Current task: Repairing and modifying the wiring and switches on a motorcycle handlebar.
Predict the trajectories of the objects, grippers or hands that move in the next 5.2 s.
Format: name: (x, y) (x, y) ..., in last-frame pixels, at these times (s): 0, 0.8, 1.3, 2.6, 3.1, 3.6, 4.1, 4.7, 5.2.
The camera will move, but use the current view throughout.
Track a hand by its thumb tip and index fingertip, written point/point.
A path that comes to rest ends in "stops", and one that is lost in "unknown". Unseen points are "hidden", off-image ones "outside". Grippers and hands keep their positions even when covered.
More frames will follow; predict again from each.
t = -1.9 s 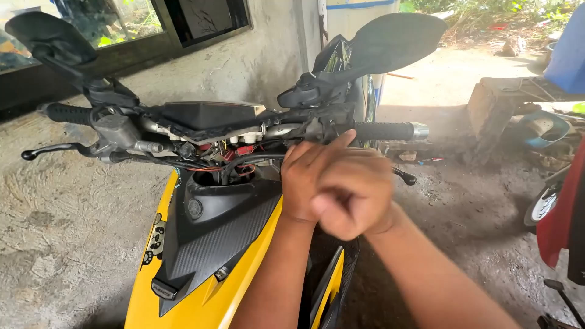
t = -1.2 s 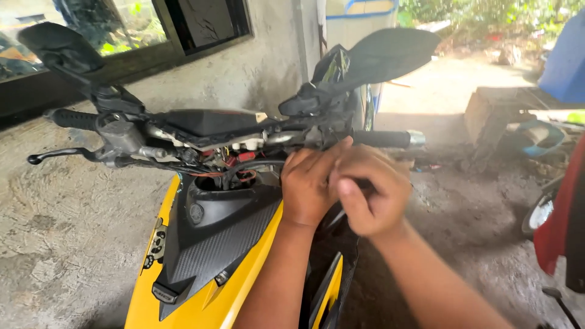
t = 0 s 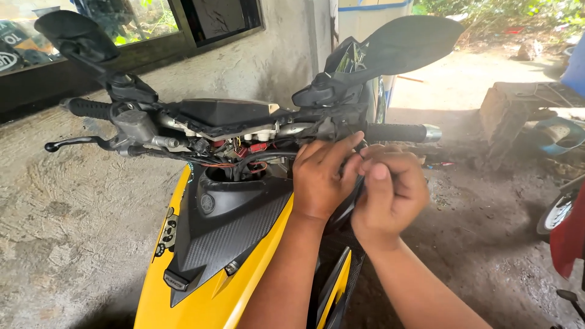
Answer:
long black-handled screwdriver: (362, 157) hidden hidden (348, 164) (352, 171) (361, 168) (361, 167) (359, 173) (356, 171)
left hand: (356, 157)/(359, 134) (358, 168)/(361, 134) (353, 165)/(361, 135) (344, 163)/(334, 133) (344, 161)/(332, 129) (344, 161)/(332, 131) (353, 167)/(354, 141) (349, 168)/(360, 147) (351, 169)/(362, 144)
right hand: (383, 165)/(372, 170) (331, 197)/(347, 194) (333, 187)/(341, 185) (341, 169)/(358, 162) (344, 172)/(350, 162) (354, 167)/(374, 175) (357, 176)/(373, 182) (353, 186)/(372, 186) (352, 190)/(373, 202)

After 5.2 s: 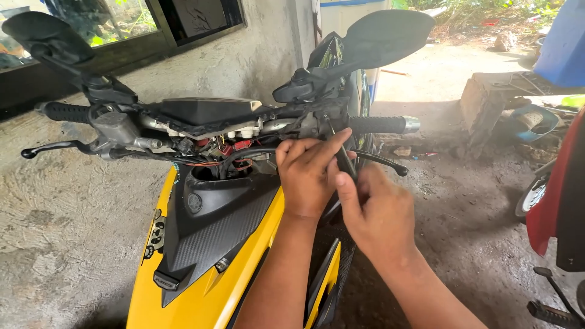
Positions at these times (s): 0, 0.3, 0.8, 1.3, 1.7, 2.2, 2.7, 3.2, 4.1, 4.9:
right hand: (340, 176)/(360, 188) (342, 183)/(360, 182) (348, 177)/(364, 175) (350, 175)/(362, 176) (347, 174)/(364, 184) (347, 175)/(364, 185) (344, 182)/(352, 170) (345, 183)/(347, 174) (347, 182)/(359, 170) (357, 185)/(366, 178)

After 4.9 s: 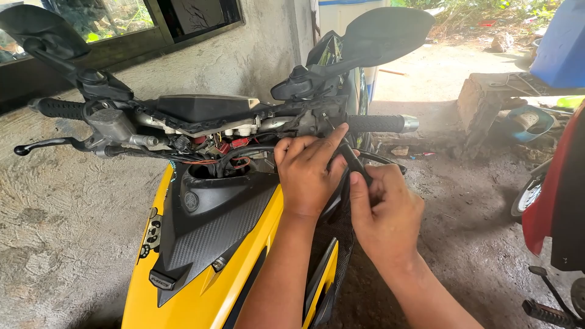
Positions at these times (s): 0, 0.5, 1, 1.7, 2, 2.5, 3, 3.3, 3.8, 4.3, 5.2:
long black-handled screwdriver: (350, 158) (348, 158) (349, 159) (349, 160) (351, 159) (363, 165) (394, 187) (410, 203) (365, 233) (328, 195) (327, 187)
left hand: (344, 157)/(344, 126) (340, 158)/(346, 125) (340, 157)/(345, 127) (337, 161)/(335, 114) (317, 129)/(317, 114) (328, 129)/(331, 119) (338, 175)/(340, 163) (317, 208)/(316, 191) (310, 201)/(314, 198) (298, 175)/(297, 162) (296, 173)/(295, 166)
right hand: (357, 181)/(366, 174) (347, 180)/(357, 174) (350, 181)/(353, 173) (349, 186)/(350, 174) (353, 182)/(361, 163) (364, 191)/(358, 175) (438, 203)/(434, 189) (453, 213)/(446, 214) (377, 238)/(357, 228) (339, 194)/(326, 176) (334, 183)/(326, 169)

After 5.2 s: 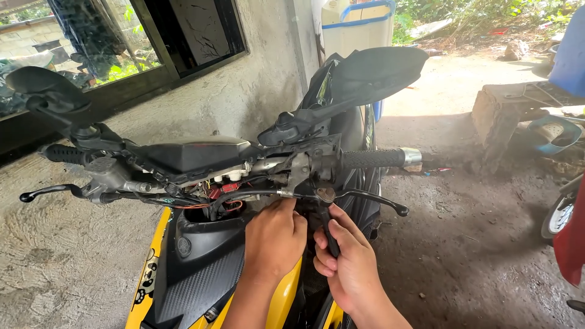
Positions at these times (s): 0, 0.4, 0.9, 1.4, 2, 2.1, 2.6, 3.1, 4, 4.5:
long black-handled screwdriver: (328, 226) (327, 229) (327, 224) (327, 228) (329, 228) (330, 228) (317, 212) (327, 225) stops
left hand: (294, 213)/(294, 203) (294, 214)/(294, 202) (292, 212)/(292, 203) (293, 213)/(292, 204) (294, 213)/(292, 205) (294, 214)/(292, 206) (296, 214)/(294, 206) (284, 221)/(289, 221) (314, 144)/(267, 81) (361, 154)/(360, 151)
right hand: (334, 223)/(327, 205) (333, 224)/(323, 206) (333, 218)/(325, 205) (330, 218)/(322, 205) (333, 219)/(325, 202) (335, 219)/(327, 203) (320, 210)/(306, 206) (322, 218)/(310, 210) (330, 216)/(320, 216) (329, 215)/(322, 218)

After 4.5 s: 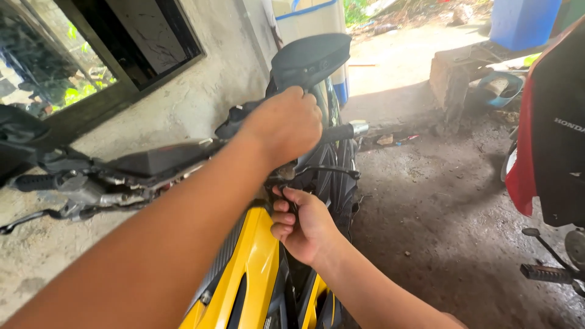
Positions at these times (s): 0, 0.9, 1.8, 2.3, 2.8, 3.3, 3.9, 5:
long black-handled screwdriver: (289, 201) hidden (290, 211) (290, 221) (290, 232) (290, 243) (281, 228) outside
left hand: (304, 130)/(303, 128) (276, 140)/(289, 133) (305, 118)/(314, 109) (335, 110)/(334, 106) (317, 141)/(322, 130) (287, 244)/(269, 225) outside outside
right hand: (287, 190)/(281, 193) (281, 192)/(289, 206) (287, 194)/(290, 200) (290, 209)/(298, 195) (292, 193)/(280, 199) (290, 202)/(289, 203) (306, 213)/(302, 213) outside

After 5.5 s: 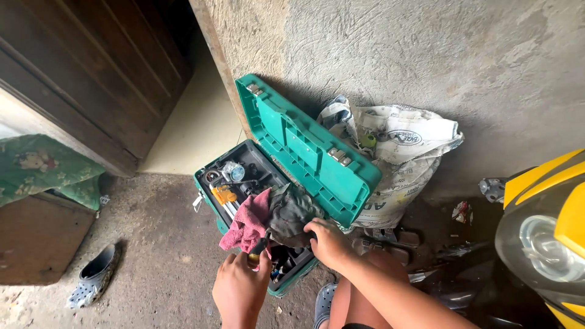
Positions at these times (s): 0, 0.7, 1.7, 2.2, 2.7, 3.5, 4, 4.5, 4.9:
long black-handled screwdriver: (311, 234) (318, 222) (314, 238) hidden hidden hidden hidden hidden hidden
stubby black and yellow screwdriver: (259, 249) (280, 244) (441, 242) outside outside outside hidden outside hidden
left hand: (263, 255)/(254, 266) (285, 248)/(273, 255) (453, 279)/(421, 260) outside unknown
right hand: (313, 240)/(308, 229) (315, 238)/(316, 229) (450, 244)/(458, 231) outside unknown

